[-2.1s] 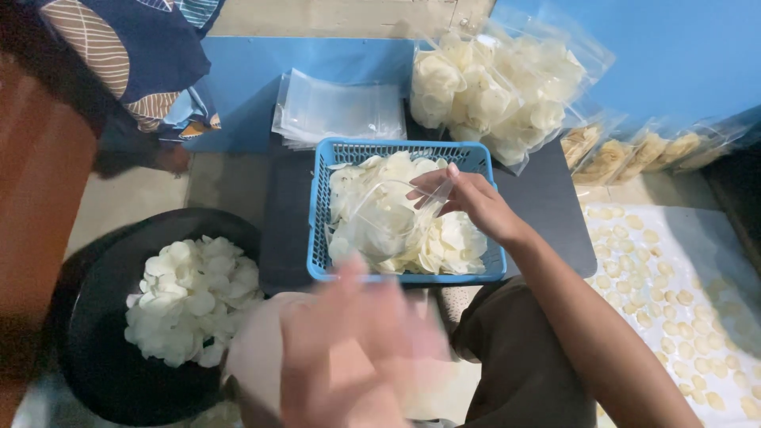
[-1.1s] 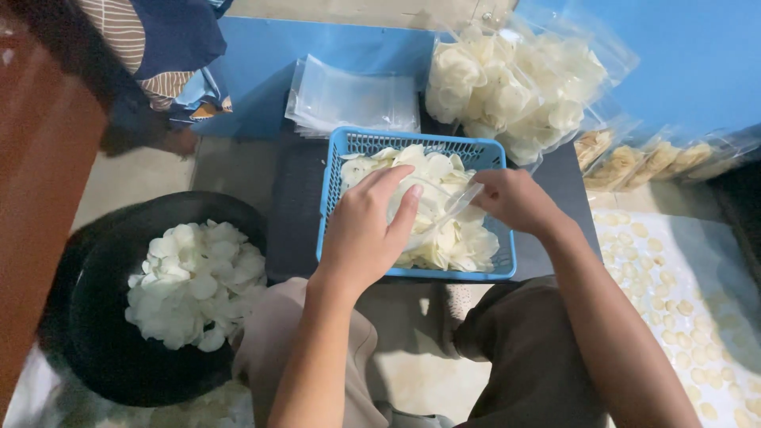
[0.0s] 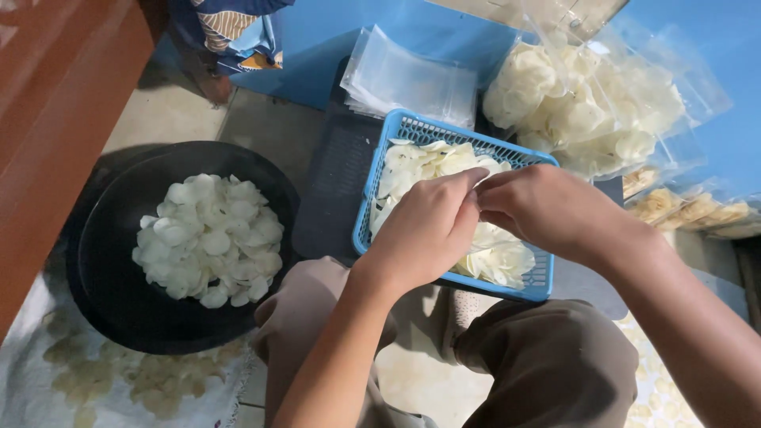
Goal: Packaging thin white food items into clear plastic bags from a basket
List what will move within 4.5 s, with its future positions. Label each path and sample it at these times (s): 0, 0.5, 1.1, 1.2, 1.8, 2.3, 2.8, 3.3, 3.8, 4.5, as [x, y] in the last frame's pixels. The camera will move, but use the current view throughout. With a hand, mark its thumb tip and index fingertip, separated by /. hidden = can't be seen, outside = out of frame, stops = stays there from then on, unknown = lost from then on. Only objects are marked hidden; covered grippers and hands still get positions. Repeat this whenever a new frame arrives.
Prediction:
clear zip bag of white chips: [476, 232] [479, 238] [478, 237] [477, 240] [478, 245] [480, 251] [453, 205] [485, 189] [506, 164] [516, 167]
left hand: [467, 204]/[488, 190] [469, 196]/[486, 215] [460, 193]/[489, 185] [457, 193]/[486, 184] [464, 195]/[491, 189] [469, 199]/[499, 184] [419, 176]/[444, 152] [513, 221]/[481, 160] [533, 261]/[502, 94] [543, 225]/[507, 161]
right hand: [492, 220]/[481, 212] [495, 231]/[492, 228] [494, 216]/[487, 231] [488, 225]/[479, 234] [477, 228]/[498, 234] [456, 227]/[475, 235] [558, 199]/[584, 83] [520, 180]/[523, 152] [470, 261]/[487, 203] [509, 256]/[522, 166]

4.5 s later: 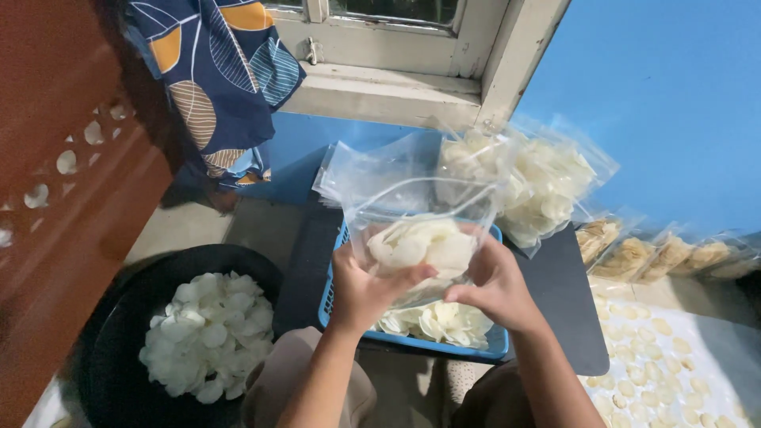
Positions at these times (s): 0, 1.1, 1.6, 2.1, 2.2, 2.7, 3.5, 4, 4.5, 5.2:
clear zip bag of white chips: [421, 235] [417, 249] [414, 253] [388, 261] [383, 265] [378, 253] [404, 282] [412, 281] [406, 286] [408, 291]
left hand: [440, 276]/[412, 232] [425, 280]/[407, 224] [363, 234]/[369, 205] [313, 225]/[364, 190] [316, 231]/[369, 191] [388, 278]/[332, 181] [379, 249]/[394, 227] [394, 249]/[395, 232] [404, 251]/[404, 235] [411, 253]/[410, 240]
right hand: [430, 305]/[437, 234] [430, 287]/[449, 223] [378, 317]/[402, 217] [384, 315]/[411, 229] [361, 304]/[398, 219] [393, 301]/[406, 222] [432, 271]/[423, 258] [463, 233]/[462, 222] [431, 291]/[426, 283] [429, 296]/[436, 310]

